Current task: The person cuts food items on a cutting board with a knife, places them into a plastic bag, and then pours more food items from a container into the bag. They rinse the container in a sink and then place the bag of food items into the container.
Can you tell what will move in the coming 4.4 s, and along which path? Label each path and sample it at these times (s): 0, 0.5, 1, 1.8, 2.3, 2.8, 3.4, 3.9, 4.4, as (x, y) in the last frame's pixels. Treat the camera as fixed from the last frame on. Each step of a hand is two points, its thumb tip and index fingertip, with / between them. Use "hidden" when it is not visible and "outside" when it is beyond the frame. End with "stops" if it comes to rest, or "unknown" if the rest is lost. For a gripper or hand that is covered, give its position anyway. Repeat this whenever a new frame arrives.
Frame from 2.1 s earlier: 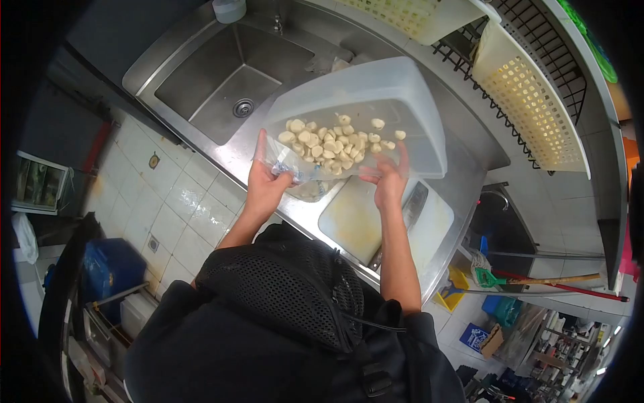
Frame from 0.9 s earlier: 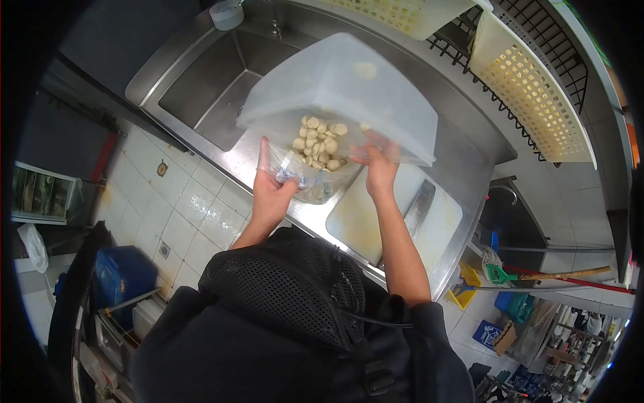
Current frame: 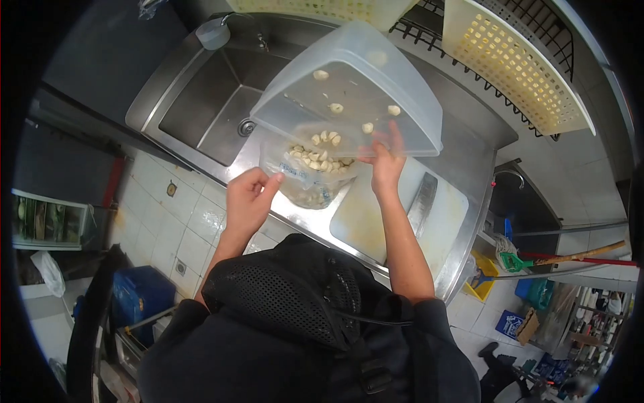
large translucent plastic container: (348, 93) (353, 92) (348, 94) (345, 94) (361, 119) (453, 150) (450, 147) (449, 141) (437, 125)
clear plastic bag with blue print: (308, 177) (318, 161) stops
left hand: (277, 180)/(272, 184) (327, 148)/(331, 133) (342, 125)/(343, 114) (339, 108)/(351, 93) (331, 154)/(336, 145) (324, 168)/(327, 151) (292, 156)/(291, 142) (251, 171)/(249, 161) (273, 166)/(270, 155)
right hand: (376, 143)/(390, 123) (379, 149)/(397, 124) (376, 150)/(393, 123) (378, 150)/(398, 122) (373, 159)/(393, 146) (437, 179)/(435, 180) (390, 225)/(387, 216) (450, 177)/(462, 158) (453, 175)/(460, 178)

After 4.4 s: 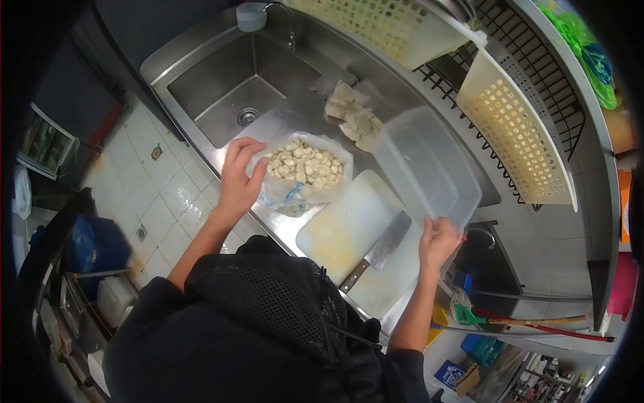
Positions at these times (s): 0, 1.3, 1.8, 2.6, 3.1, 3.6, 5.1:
large translucent plastic container: (427, 169) (257, 77) (246, 68) (250, 60) (263, 64) (256, 69) (243, 84)
chrome faucet handle: (292, 43) (281, 29) (268, 25) (268, 25) (268, 25) (268, 25) (289, 38)
left hand: (264, 161)/(264, 149) (285, 44)/(288, 38) (257, 23)/(260, 26) (224, 33)/(227, 32) (221, 28)/(225, 26) (251, 16)/(256, 15) (283, 26)/(286, 35)
right hand: (428, 219)/(434, 223) (266, 94)/(270, 94) (260, 72)/(264, 70) (251, 66)/(256, 60) (267, 77)/(273, 74) (259, 79)/(263, 75) (240, 112)/(241, 107)

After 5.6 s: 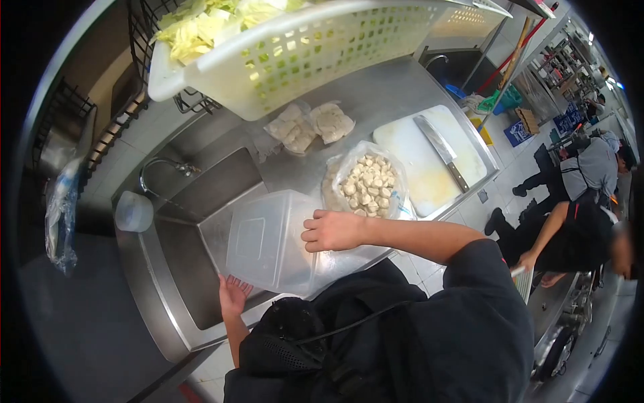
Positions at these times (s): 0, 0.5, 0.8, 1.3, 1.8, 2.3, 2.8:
large translucent plastic container: (272, 242) (282, 187) (365, 107) (431, 78) (417, 83) stops
clear plastic bag with blue print: (366, 185) (366, 185) (366, 185) (368, 195) (368, 199) (377, 188) (375, 192)
batch of pale sliced food pieces: (368, 185) (368, 185) (368, 185) (368, 185) (368, 185) (384, 176) (389, 202)
left hand: (219, 272)/(237, 267) (199, 220)/(207, 208) (301, 121)/(285, 106) (343, 198)/(336, 198) (380, 228)/(354, 238) (367, 241)/(338, 236) (382, 221)/(331, 190)
right hand: (322, 247)/(316, 245) (359, 190)/(361, 188) (435, 108)/(442, 109) (460, 98)/(462, 96) (437, 133)/(435, 125) (375, 130)/(377, 123) (395, 131)/(397, 124)

